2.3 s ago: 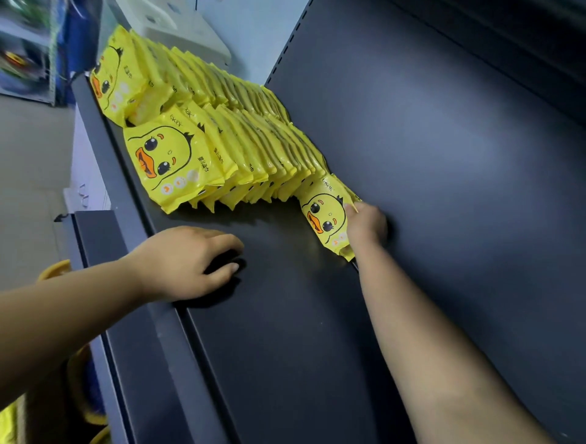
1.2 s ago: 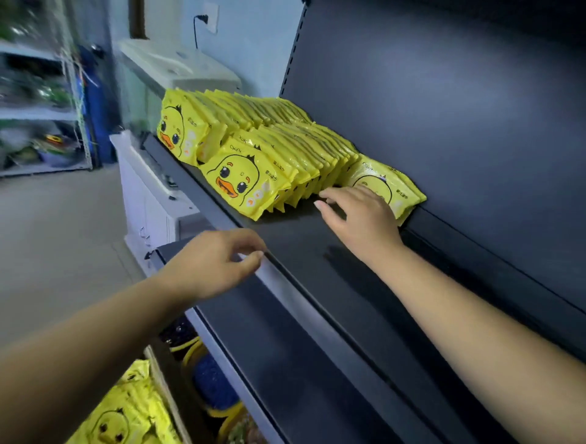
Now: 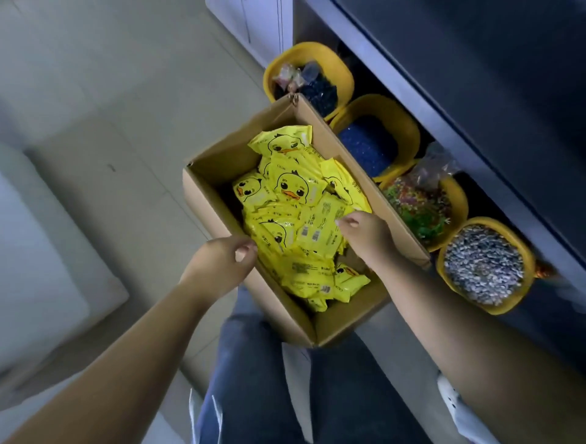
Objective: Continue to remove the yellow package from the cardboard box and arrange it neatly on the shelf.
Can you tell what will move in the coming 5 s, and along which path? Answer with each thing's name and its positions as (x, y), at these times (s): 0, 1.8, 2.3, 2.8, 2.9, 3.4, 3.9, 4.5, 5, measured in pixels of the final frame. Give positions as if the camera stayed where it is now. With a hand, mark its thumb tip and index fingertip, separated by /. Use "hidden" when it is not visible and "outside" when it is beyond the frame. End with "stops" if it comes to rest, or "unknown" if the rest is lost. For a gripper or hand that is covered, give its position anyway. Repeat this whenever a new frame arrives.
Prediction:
yellow duck wipes pack: hidden (315, 222) (325, 238) (354, 221) (372, 210) (521, 186) hidden hidden hidden
yellow duck wipes pack: (254, 190) hidden hidden (290, 185) (298, 170) (318, 124) hidden hidden hidden
right hand: (337, 215)/(339, 221) (325, 217)/(326, 231) (336, 235)/(334, 243) (363, 217)/(361, 232) (382, 208)/(381, 229) (558, 178)/(554, 200) unknown

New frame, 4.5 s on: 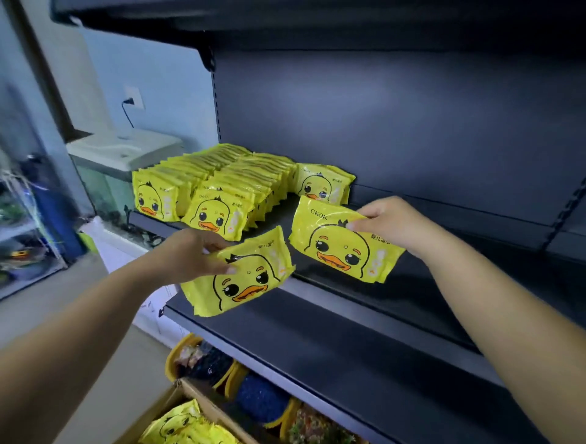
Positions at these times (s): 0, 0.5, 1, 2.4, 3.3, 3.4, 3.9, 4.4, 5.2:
yellow duck wipes pack: (344, 242) (341, 222) (323, 190) hidden hidden hidden hidden hidden hidden
yellow duck wipes pack: (240, 274) (247, 253) (278, 220) (312, 195) (303, 201) stops
left hand: (239, 274)/(236, 256) (241, 249)/(246, 235) (276, 216)/(280, 206) (291, 240)/(283, 250) (183, 334)/(182, 340) (149, 381)/(148, 387) outside outside outside
right hand: (342, 223)/(349, 231) (336, 201)/(338, 205) (317, 178)/(324, 172) (322, 184)/(323, 178) (206, 295)/(209, 280) (177, 349)/(184, 335) outside outside outside

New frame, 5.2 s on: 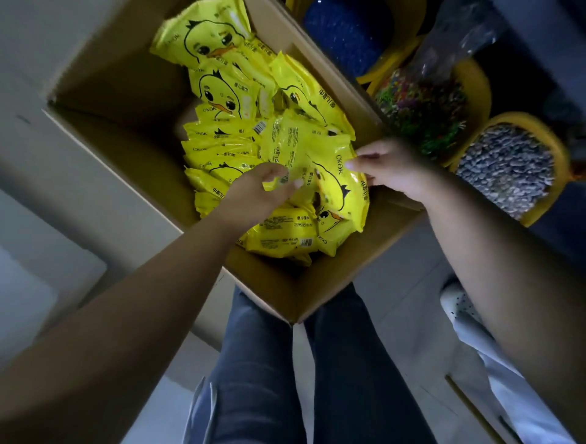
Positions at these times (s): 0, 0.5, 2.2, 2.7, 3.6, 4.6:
yellow duck wipes pack: (337, 188) (313, 178) (362, 183) (437, 112) hidden hidden
yellow duck wipes pack: hidden hidden (284, 198) (249, 144) hidden hidden
left hand: (301, 178)/(291, 169) (294, 151)/(304, 170) (309, 179)/(263, 157) (277, 128)/(220, 112) unknown
right hand: (339, 163)/(343, 154) (315, 165)/(319, 167) (368, 175)/(379, 192) (460, 88)/(450, 94) unknown

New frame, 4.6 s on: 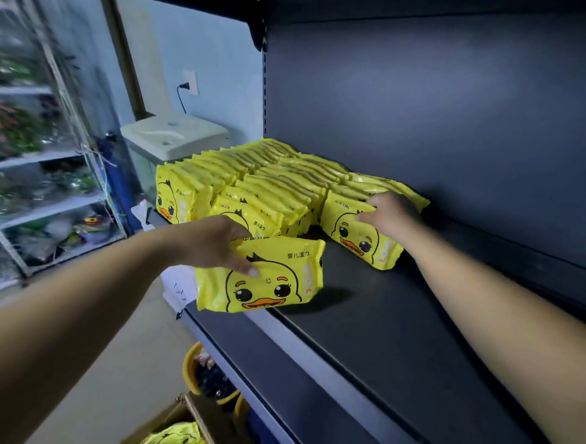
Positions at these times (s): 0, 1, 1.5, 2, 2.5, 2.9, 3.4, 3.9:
yellow duck wipes pack: (363, 231) (358, 218) hidden hidden hidden hidden hidden hidden
yellow duck wipes pack: (261, 275) (340, 277) (355, 238) (347, 235) (300, 283) hidden hidden hidden
left hand: (262, 274)/(252, 260) (320, 251)/(320, 215) (301, 318)/(300, 286) (301, 316)/(301, 285) outside/(142, 415) outside outside outside
right hand: (353, 214)/(369, 214) (348, 267)/(367, 271) (359, 228)/(374, 215) (353, 227)/(372, 196) (166, 412)/(195, 359) outside outside outside

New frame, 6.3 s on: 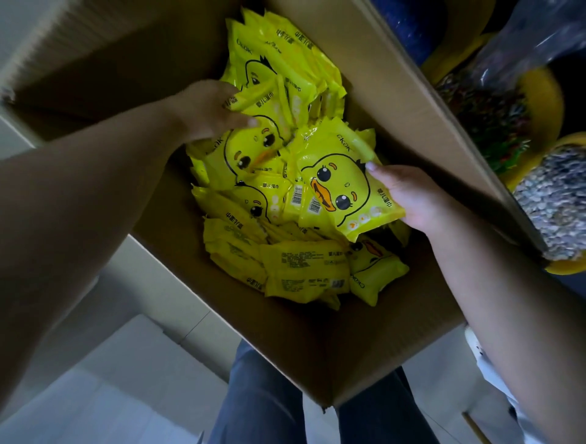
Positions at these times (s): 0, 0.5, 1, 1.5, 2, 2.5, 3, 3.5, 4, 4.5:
yellow duck wipes pack: (346, 181) (342, 187) outside hidden hidden hidden hidden hidden hidden hidden
yellow duck wipes pack: hidden (259, 171) (200, 404) hidden hidden hidden hidden hidden hidden hidden
right hand: (370, 159)/(355, 176) (346, 180)/(345, 181) unknown

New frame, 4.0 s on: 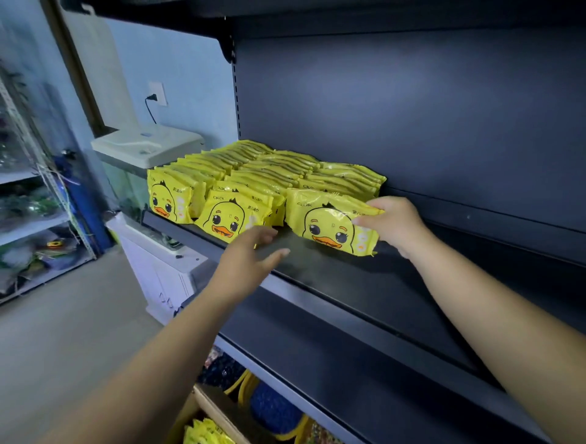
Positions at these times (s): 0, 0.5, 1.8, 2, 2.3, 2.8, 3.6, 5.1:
yellow duck wipes pack: (333, 222) (312, 222) hidden hidden hidden hidden hidden hidden
left hand: (288, 248)/(277, 227) (290, 282)/(281, 261) outside outside outside outside outside outside
right hand: (348, 222)/(355, 209) (329, 216)/(340, 202) outside outside outside outside outside outside

